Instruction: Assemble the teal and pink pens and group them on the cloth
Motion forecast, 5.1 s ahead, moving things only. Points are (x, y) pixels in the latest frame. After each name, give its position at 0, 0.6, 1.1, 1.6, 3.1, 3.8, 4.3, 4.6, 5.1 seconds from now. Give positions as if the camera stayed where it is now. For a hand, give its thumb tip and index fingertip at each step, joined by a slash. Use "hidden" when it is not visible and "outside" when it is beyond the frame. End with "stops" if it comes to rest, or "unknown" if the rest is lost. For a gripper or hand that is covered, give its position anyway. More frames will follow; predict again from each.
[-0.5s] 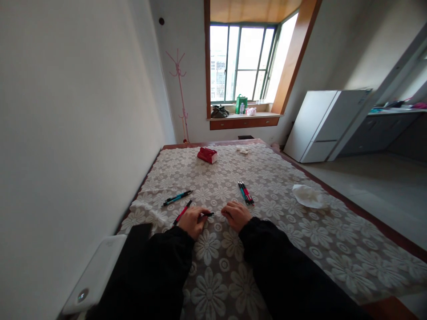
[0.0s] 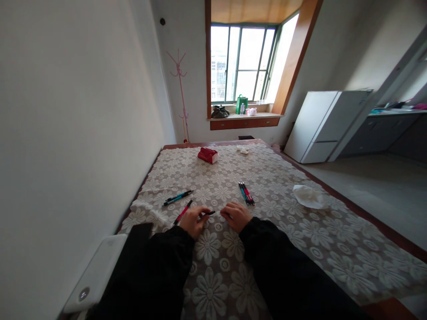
teal pen barrel: hidden hidden (234, 209) (229, 217) (230, 209) hidden hidden hidden hidden
right hand: (223, 213)/(222, 215) (222, 214)/(222, 216) (229, 208)/(228, 210) (224, 217)/(223, 217) (231, 208)/(228, 207) (225, 215)/(224, 215) (224, 214)/(222, 215) (229, 208)/(226, 210) (229, 210)/(226, 212)

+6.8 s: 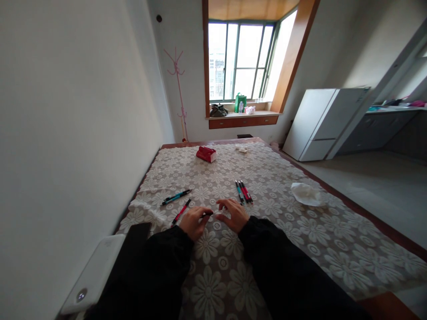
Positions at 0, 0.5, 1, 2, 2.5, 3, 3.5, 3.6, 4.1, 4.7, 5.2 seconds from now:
teal pen barrel: hidden hidden hidden hidden hidden (227, 207) (226, 206) (226, 207) hidden hidden (235, 211)
right hand: (217, 216)/(217, 206) (221, 213)/(221, 213) (222, 209)/(221, 210) (219, 210)/(218, 211) (218, 211)/(219, 209) (222, 207)/(222, 207) (223, 207)/(220, 208) (224, 208)/(221, 208) (226, 209)/(222, 208) (227, 200)/(228, 199) (229, 200)/(228, 200)

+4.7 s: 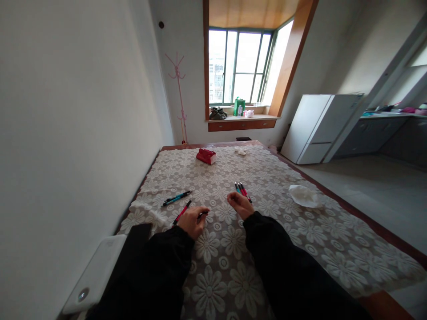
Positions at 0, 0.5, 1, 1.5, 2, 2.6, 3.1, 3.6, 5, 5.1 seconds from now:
right hand: (227, 201)/(228, 200) (229, 201)/(229, 201) (235, 199)/(234, 199) (236, 197)/(236, 199) (237, 191)/(236, 201) (237, 191)/(237, 201) (235, 192)/(238, 205) (233, 194)/(238, 205) (232, 199)/(231, 202) (231, 201)/(229, 201)

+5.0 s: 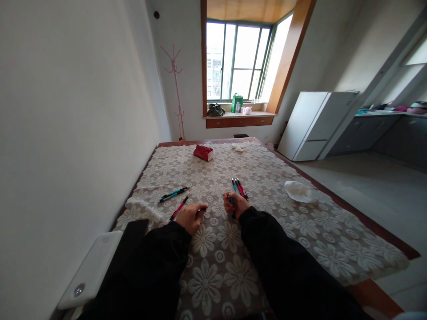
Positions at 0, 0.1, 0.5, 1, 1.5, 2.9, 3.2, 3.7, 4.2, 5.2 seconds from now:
teal pen barrel: (233, 202) (232, 202) (229, 208) (223, 206) (217, 209) (212, 212) (213, 210) stops
right hand: (228, 195)/(227, 198) (227, 197)/(225, 197) (225, 205)/(224, 200) (219, 207)/(218, 204) (217, 211)/(214, 210) (215, 212)/(213, 212) (216, 212)/(214, 210) (215, 210)/(215, 211) (216, 208)/(215, 209) (215, 208)/(215, 208)

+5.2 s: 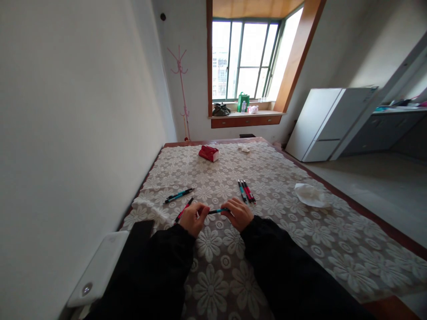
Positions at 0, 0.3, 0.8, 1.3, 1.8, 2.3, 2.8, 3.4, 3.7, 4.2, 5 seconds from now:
teal pen barrel: (220, 211) (220, 211) (221, 204) (234, 195) (240, 189) stops
black pen grip section: (212, 212) (214, 212) (210, 206) (227, 190) (237, 184) stops
pink pen barrel: (183, 212) (183, 212) hidden hidden hidden hidden hidden (195, 200) (204, 202) (217, 207) (214, 208)
black pen grip section: (191, 201) (191, 201) hidden hidden hidden hidden hidden (199, 192) (215, 206) hidden hidden
left hand: (210, 209)/(209, 214) (211, 212)/(210, 216) (207, 208)/(207, 206) (204, 209)/(203, 198) (194, 214)/(197, 203) (192, 211)/(195, 204) (190, 211)/(193, 203) (197, 201)/(194, 192) (205, 202)/(200, 200) (209, 210)/(209, 211) (208, 211)/(207, 208)
right hand: (221, 212)/(222, 211) (221, 213)/(223, 214) (236, 198)/(227, 202) (238, 200)/(239, 200) (242, 197)/(243, 198) (240, 198)/(243, 193) (244, 198)/(242, 193) (236, 196)/(238, 186) (219, 214)/(218, 205) (227, 204)/(228, 212) (226, 207)/(226, 212)

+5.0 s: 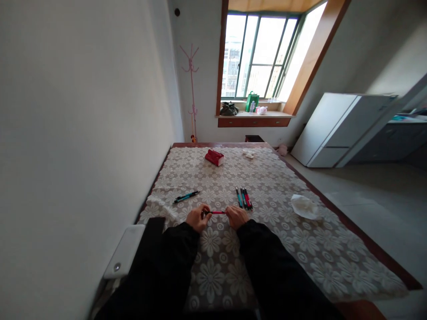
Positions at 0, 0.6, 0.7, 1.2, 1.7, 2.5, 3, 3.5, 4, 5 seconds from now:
pink pen barrel: (217, 212) (219, 222) (219, 226) (219, 229) (219, 233) (220, 230) (225, 229) (227, 225) (228, 227) hidden
black pen grip section: hidden (212, 222) (211, 226) (210, 228) (211, 233) (209, 229) (206, 229) (203, 223) stops
left hand: (211, 214)/(210, 211) (209, 222)/(208, 224) (207, 224)/(207, 230) (208, 232)/(208, 231) (209, 236)/(209, 232) (204, 230)/(209, 228) (203, 230)/(207, 228) (199, 227)/(203, 224) (202, 227)/(204, 224) (205, 230)/(206, 226)
right hand: (227, 212)/(226, 215) (230, 222)/(230, 222) (230, 226)/(229, 227) (230, 230)/(229, 230) (229, 233)/(229, 232) (221, 230)/(221, 229) (224, 229)/(223, 229) (228, 227)/(226, 228) (228, 227)/(225, 229) (231, 229)/(225, 221)

